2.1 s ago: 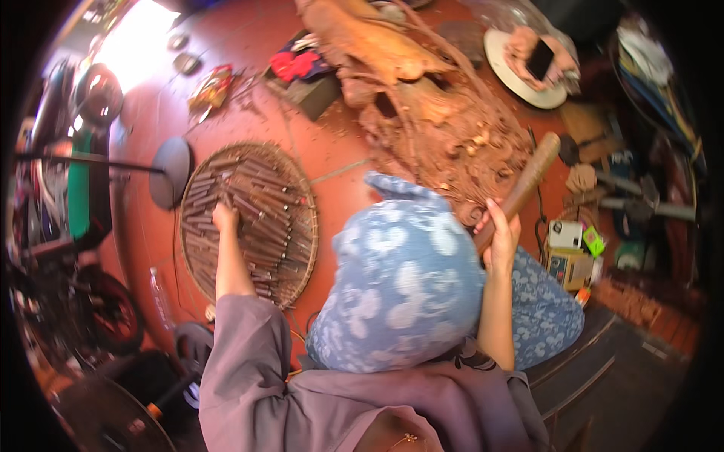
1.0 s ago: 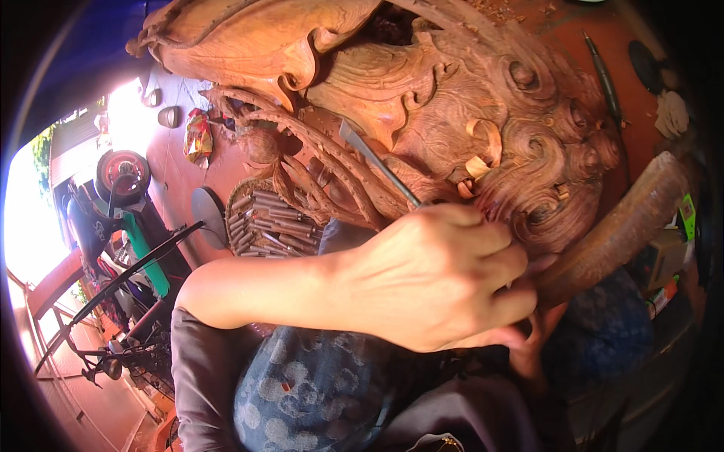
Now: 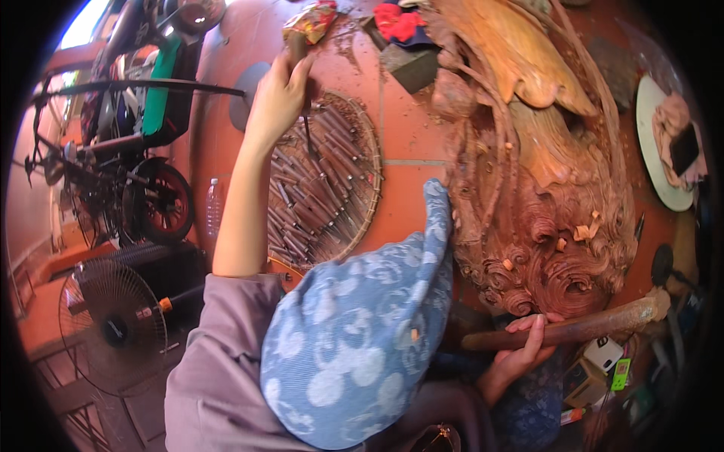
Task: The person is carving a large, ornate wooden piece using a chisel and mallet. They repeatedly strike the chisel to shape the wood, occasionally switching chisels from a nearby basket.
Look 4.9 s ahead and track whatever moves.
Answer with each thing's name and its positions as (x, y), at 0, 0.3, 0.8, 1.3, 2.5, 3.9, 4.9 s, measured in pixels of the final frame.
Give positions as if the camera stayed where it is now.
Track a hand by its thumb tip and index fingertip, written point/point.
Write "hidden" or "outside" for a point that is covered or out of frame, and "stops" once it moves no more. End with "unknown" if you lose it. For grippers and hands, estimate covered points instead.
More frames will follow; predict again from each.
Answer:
long wooden mallet: (571, 329) (573, 323) hidden hidden hidden (541, 366) (509, 380)
wide-bladed wood-handled chisel: (302, 90) (288, 148) hidden hidden hidden hidden hidden
flared wood-handled chisel: hidden hidden hidden hidden (288, 219) (565, 239) (555, 216)
left hand: (306, 63)/(303, 74) (297, 145)/(293, 160) (272, 205)/(273, 197) (270, 227)/(268, 221) (292, 209)/(284, 210) (578, 341)/(573, 302) (587, 280)/(550, 256)
right hand: (541, 319)/(551, 308) (555, 310)/(559, 305) unknown

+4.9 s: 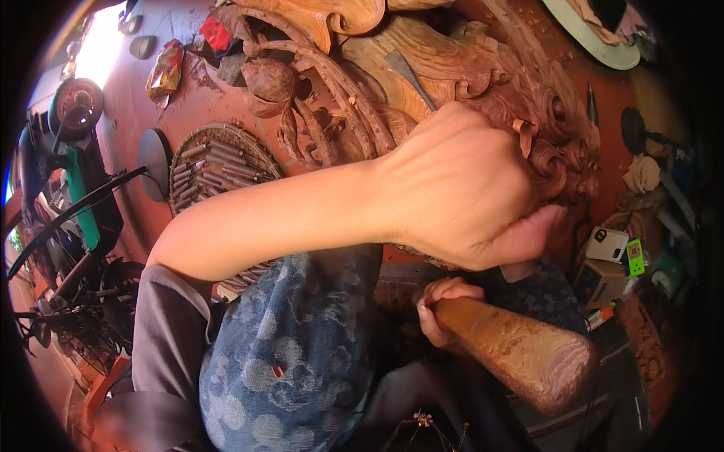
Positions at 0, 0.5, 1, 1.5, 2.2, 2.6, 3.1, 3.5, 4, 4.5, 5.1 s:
long wooden mallet: (498, 341) (499, 346) (510, 292) (515, 312) (449, 319) (435, 268) (461, 309) (538, 275) (539, 298) (536, 308) (530, 241)
flared wood-handled chisel: (462, 153) (464, 138) (460, 127) (467, 129) (433, 132) (419, 130) (432, 189) (489, 133) (499, 106) (491, 98) (494, 85)
left hand: (541, 222)/(478, 204) (559, 209)/(493, 196) (547, 180)/(479, 171) (551, 170)/(484, 161) (499, 150)/(428, 146) (478, 145)/(413, 157) (497, 238)/(466, 229) (577, 173)/(507, 174) (583, 125)/(515, 130) (576, 120)/(498, 124) (577, 95)/(525, 106)
right hand: (419, 309)/(444, 295) (411, 301)/(446, 291) (429, 272)/(449, 269) (424, 276)/(450, 273) (377, 290)/(408, 267) (387, 279)/(409, 274) (392, 294)/(422, 273) (448, 288)/(467, 275) (446, 280)/(465, 272) (438, 278)/(460, 272) (445, 273)/(463, 272)

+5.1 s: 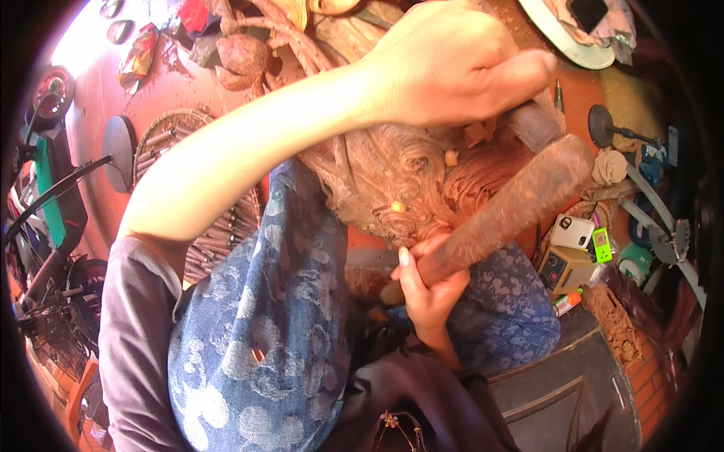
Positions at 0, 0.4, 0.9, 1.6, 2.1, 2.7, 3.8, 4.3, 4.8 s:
long wooden mallet: (498, 220) (516, 269) (501, 264) (439, 308) (476, 252) (476, 238) (356, 291) (363, 303) (477, 298)
flared wood-handled chisel: (464, 62) (458, 58) (425, 130) (418, 104) (431, 86) (434, 76) (380, 133) (381, 144) (378, 143)
left hand: (545, 73)/(494, 83) (536, 72)/(459, 78) (525, 169)/(472, 161) (498, 133)/(425, 139) (508, 103)/(450, 111) (517, 90)/(452, 88) (431, 224)/(385, 186) (430, 261)/(410, 186) (423, 198)/(383, 194)
right hand: (412, 254)/(430, 251) (412, 253)/(432, 250) (400, 270)/(418, 273) (362, 282)/(389, 274) (397, 261)/(417, 258) (392, 254)/(408, 251) (342, 300)/(370, 268) (384, 313)/(413, 280) (534, 244)/(546, 253)

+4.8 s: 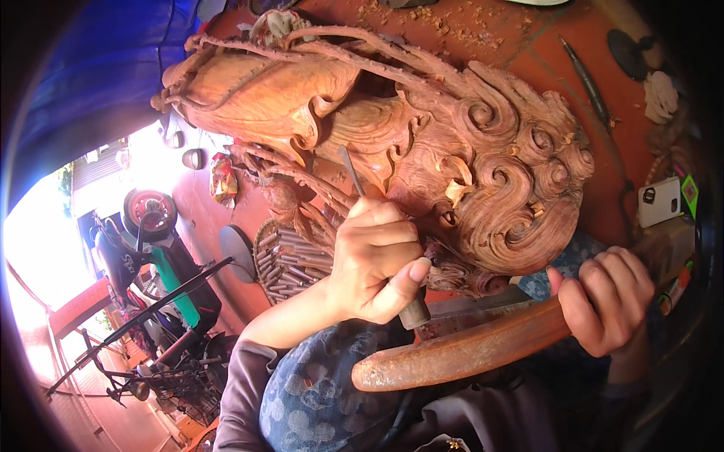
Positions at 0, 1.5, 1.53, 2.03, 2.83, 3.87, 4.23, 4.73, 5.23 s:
long wooden mallet: (498, 342) (544, 301) (530, 284) (511, 232) (514, 251) (522, 271) (548, 267) (518, 242) (506, 229)
flared wood-handled chisel: (379, 237) (364, 224) (366, 223) (358, 223) (353, 218) (364, 216) (362, 214) (362, 214) (353, 215)
left hand: (424, 269)/(399, 272) (389, 221)/(391, 248) (387, 219)/(390, 247) (384, 213)/(385, 238) (378, 213)/(374, 235) (377, 211)/(377, 237) (379, 217)/(381, 240) (381, 215)/(381, 234) (374, 219)/(372, 235)
right hand: (566, 269)/(572, 280) (571, 209)/(571, 181) (572, 209)/(572, 180) (572, 183)/(577, 155) (565, 150)/(579, 144) (561, 153)/(577, 158) (562, 146)/(580, 151) (558, 150)/(578, 157) (546, 147)/(568, 148)

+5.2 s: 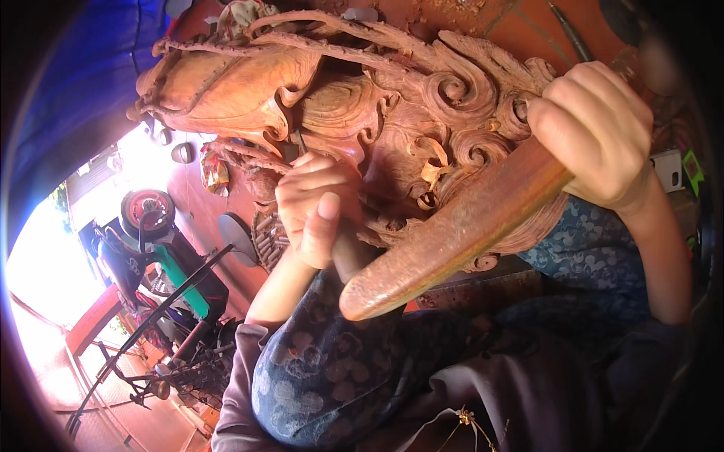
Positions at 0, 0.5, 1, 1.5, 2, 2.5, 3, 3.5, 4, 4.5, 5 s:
long wooden mallet: (486, 212) (482, 221) (529, 266) (516, 240) (549, 246) (506, 275) (492, 253) (510, 302) (499, 299) (512, 256) (496, 261)
flared wood-handled chisel: (328, 206) (332, 213) (366, 204) (336, 191) (338, 190) (342, 216) (330, 205) (349, 257) (212, 234) (290, 246) hidden
left hand: (348, 209)/(352, 221) (356, 221)/(352, 228) (429, 220)/(399, 227) (374, 182)/(361, 209) (365, 185)/(355, 206) (381, 251)/(360, 242) (356, 212)/(344, 219) (426, 333)/(405, 283) (219, 220)/(214, 211) (294, 239)/(287, 246) (304, 239)/(295, 244)
right hand: (530, 120)/(553, 123) (541, 140)/(552, 124) (554, 158)/(565, 154) (551, 131)/(570, 132) (562, 128)/(579, 118) (542, 175)/(558, 184) (551, 158)/(548, 149) (527, 248)/(536, 258) (512, 249)/(518, 244) (544, 231)/(526, 209) (530, 238)/(508, 215)

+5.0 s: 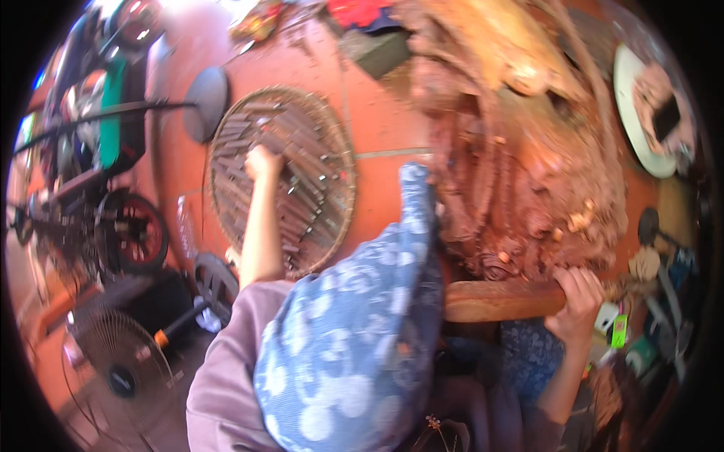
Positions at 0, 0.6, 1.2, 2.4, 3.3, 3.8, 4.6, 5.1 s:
long wooden mallet: (520, 298) (520, 302) (522, 305) (524, 304) (530, 309) (535, 323) (528, 322) (530, 318)
narrow chisel with metal collar: hidden (240, 136) (513, 195) (518, 181) (521, 188) (534, 188) (514, 206) (516, 181)
left hand: (277, 157)/(262, 155) (236, 129)/(229, 134) (520, 294)/(496, 262) (523, 245)/(508, 217) (523, 248)/(495, 223) (544, 228)/(516, 211) (522, 275)/(496, 248) (515, 243)/(499, 214)
right hand: (552, 295)/(557, 273) (542, 292)/(549, 280) (544, 296)/(552, 280) (543, 300)/(554, 278) (574, 287)/(593, 282) (563, 295)/(580, 291) (575, 286)/(590, 288) (565, 288)/(577, 292)

